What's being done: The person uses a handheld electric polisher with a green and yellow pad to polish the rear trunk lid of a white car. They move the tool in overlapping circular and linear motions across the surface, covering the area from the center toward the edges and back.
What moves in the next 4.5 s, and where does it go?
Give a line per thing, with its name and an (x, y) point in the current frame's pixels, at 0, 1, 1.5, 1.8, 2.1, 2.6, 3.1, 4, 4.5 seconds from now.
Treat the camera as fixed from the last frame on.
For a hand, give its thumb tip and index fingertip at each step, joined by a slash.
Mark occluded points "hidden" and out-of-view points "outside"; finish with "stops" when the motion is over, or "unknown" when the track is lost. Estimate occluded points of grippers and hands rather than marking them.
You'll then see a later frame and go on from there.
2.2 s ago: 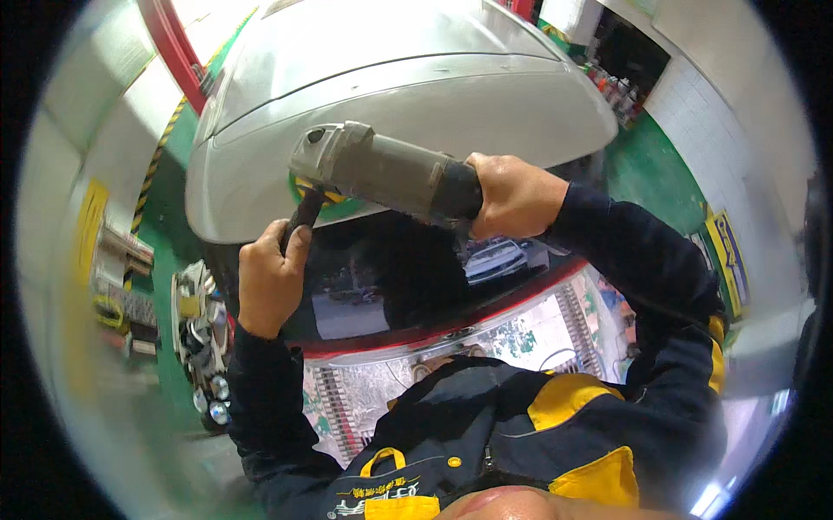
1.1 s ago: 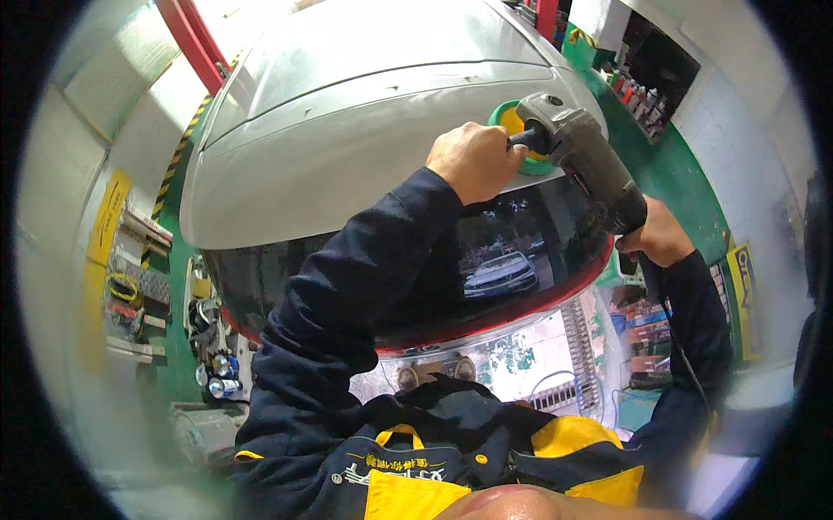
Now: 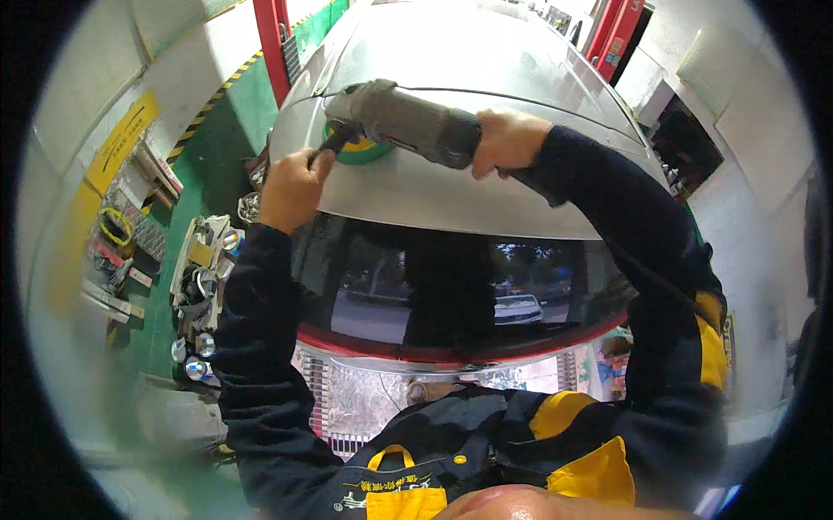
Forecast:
electric polisher with green and yellow pad: (406, 121) (484, 90) (613, 116) (651, 137) (672, 157) (676, 180) (582, 122) (590, 142) (594, 154)
left hand: (330, 149)/(314, 168) (425, 114)/(412, 136) (556, 126)/(534, 139) (601, 137)/(581, 144) (635, 145)/(618, 142) (649, 136)/(629, 129) (520, 86)/(505, 80) (381, 83)/(363, 103) (581, 125)/(563, 116)
right hand: (480, 175)/(480, 157) (571, 110)/(575, 102) (665, 154)/(667, 154) (691, 179)/(694, 178) (698, 203)/(698, 192) (683, 222)/(683, 220) (614, 176)/(611, 170) (517, 114)/(518, 112) (674, 179)/(676, 176)

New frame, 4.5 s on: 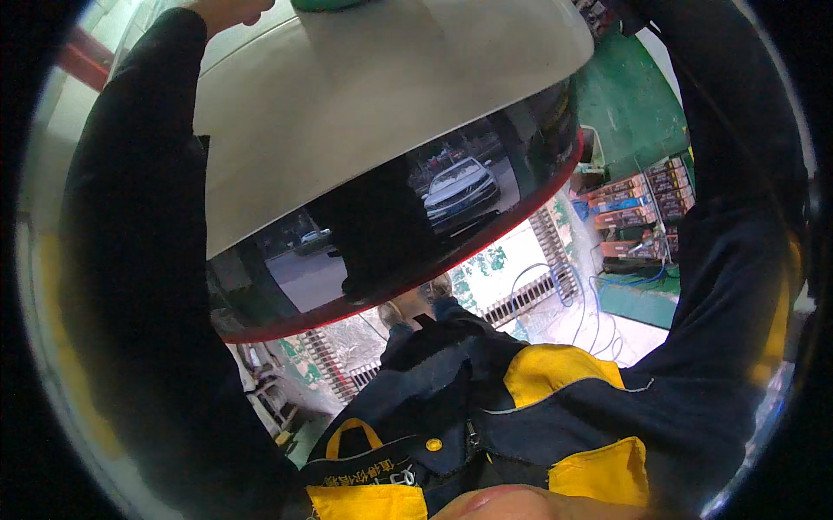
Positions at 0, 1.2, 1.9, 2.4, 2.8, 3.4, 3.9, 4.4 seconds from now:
electric polisher with green and yellow pad: (332, 4) (495, 31) (190, 224) (545, 116) (555, 132) (162, 246) (101, 286) (96, 238)
left hand: outside (359, 50)/(320, 51) (168, 309)/(163, 316) (444, 167)/(394, 168) (461, 186)/(414, 182) (169, 321)/(170, 329) (120, 333)/(132, 336) (101, 287)/(112, 294)
right hand: outside (578, 119)/(578, 101) (333, 248)/(314, 202) (607, 231)/(600, 184) (616, 233)/(605, 189) (294, 246)/(253, 205) (147, 265)/(142, 230) (150, 229)/(150, 189)

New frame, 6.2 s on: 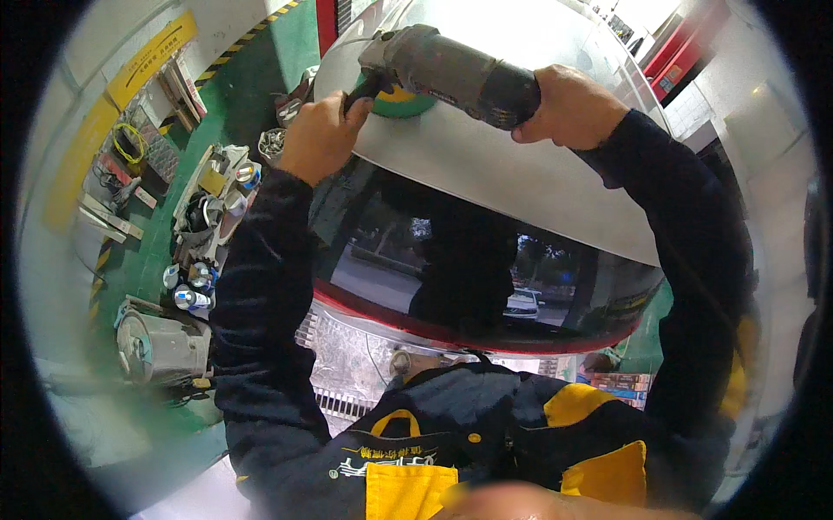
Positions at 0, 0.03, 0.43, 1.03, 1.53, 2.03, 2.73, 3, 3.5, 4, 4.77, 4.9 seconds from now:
electric polisher with green and yellow pad: (449, 73) (450, 71) (457, 128) (449, 51) (495, 44) (542, 99) hidden hidden hidden hidden (709, 252) (716, 260)
left hand: (369, 108)/(344, 116) (366, 98)/(342, 110) (367, 173)/(340, 179) (374, 67)/(347, 80) (425, 36)/(391, 47) (474, 66)/(502, 55) (587, 101)/(572, 96) (610, 114)/(607, 110) (664, 150)/(666, 149) (706, 187)/(689, 178) (706, 193)/(707, 194) (713, 213)/(710, 209)
right hand: (522, 139)/(530, 112) (521, 136)/(531, 110) (542, 201)/(550, 161) (514, 109)/(529, 91) (550, 89)/(564, 87) (633, 144)/(639, 142) (687, 197)/(692, 197) (702, 215)/(708, 214) (719, 239)/(721, 236) (722, 259)/(721, 257) (713, 293)/(708, 292) (713, 294)/(708, 296)

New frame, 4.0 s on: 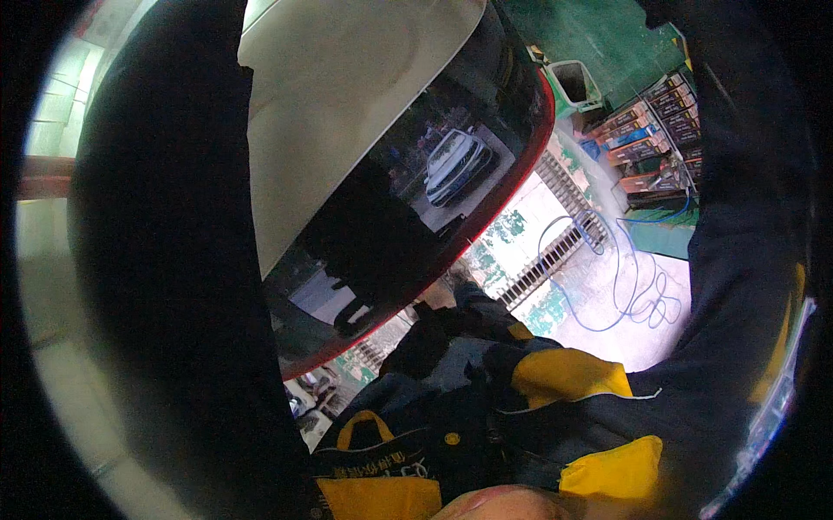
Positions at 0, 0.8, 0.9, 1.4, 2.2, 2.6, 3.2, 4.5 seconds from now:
right hand: outside outside/(599, 2) (606, 4)/(602, 11) outside outside outside (591, 34)/(594, 40) (562, 19)/(559, 26)

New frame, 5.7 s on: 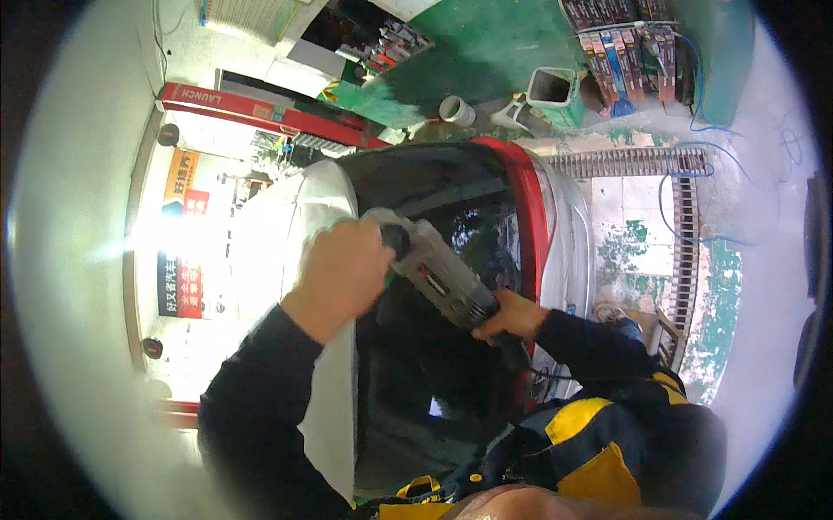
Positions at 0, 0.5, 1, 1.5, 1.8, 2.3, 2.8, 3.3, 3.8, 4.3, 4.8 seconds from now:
electric polisher with green and yellow pad: (436, 269) (430, 230) (389, 146) (365, 133) (351, 131) (328, 132) (315, 134) (316, 132) (337, 125) (320, 148) (320, 173)
left hand: (387, 254)/(368, 242) (382, 216)/(363, 209) (344, 116)/(326, 119) (320, 114)/(304, 117) (305, 122)/(290, 126) (280, 154)/(278, 164) (280, 177)/(279, 186) (285, 175)/(287, 184) (294, 172)/(294, 182) (288, 205)/(288, 213) (293, 234)/(292, 236)
right hand: (475, 337)/(470, 319) (471, 294)/(470, 282) (435, 185)/(440, 192) (396, 147)/(404, 157) (380, 144)/(389, 150) (360, 138)/(373, 135) (351, 130)/(363, 121) (352, 123)/(361, 116) (384, 117)/(395, 105) (375, 136)/(377, 125) (394, 168)/(389, 155)

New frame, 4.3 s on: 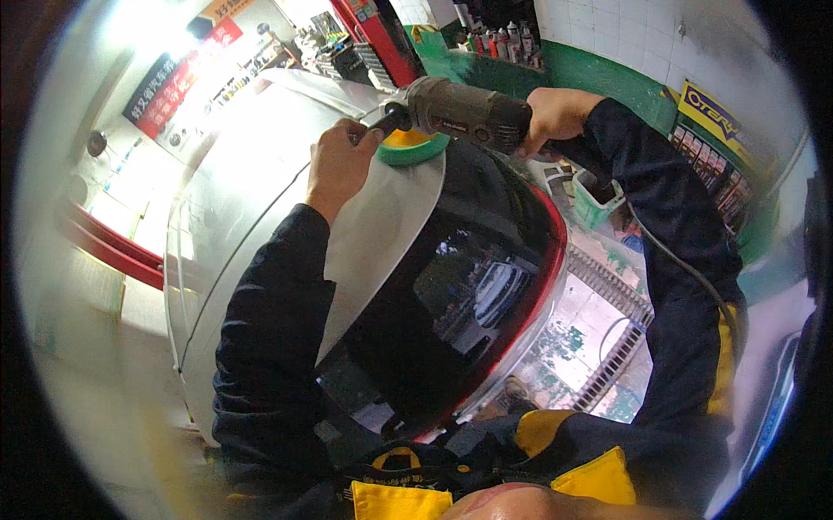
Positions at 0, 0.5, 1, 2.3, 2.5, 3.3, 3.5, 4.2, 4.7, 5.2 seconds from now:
electric polisher with green and yellow pad: (462, 113) (462, 149) (396, 260) (362, 271) (321, 286) (277, 308) (267, 310) (275, 408) (382, 399) (501, 273)
left hand: (373, 134)/(361, 138) (371, 180)/(359, 175) (308, 292)/(297, 280) (292, 349)/(271, 333) (268, 378)/(242, 361) (268, 417)/(243, 410) (270, 416)/(248, 413) (277, 468)/(271, 462) (352, 452)/(333, 447) (475, 334)/(457, 327)
right hand: (527, 157)/(531, 146) (537, 215)/(537, 196) (480, 334)/(482, 296) (483, 345)/(476, 294) (469, 354)/(451, 296) (436, 323)/(399, 275) (416, 306)/(380, 266) (370, 414)/(328, 374) (468, 397)/(448, 355) (552, 288)/(545, 243)

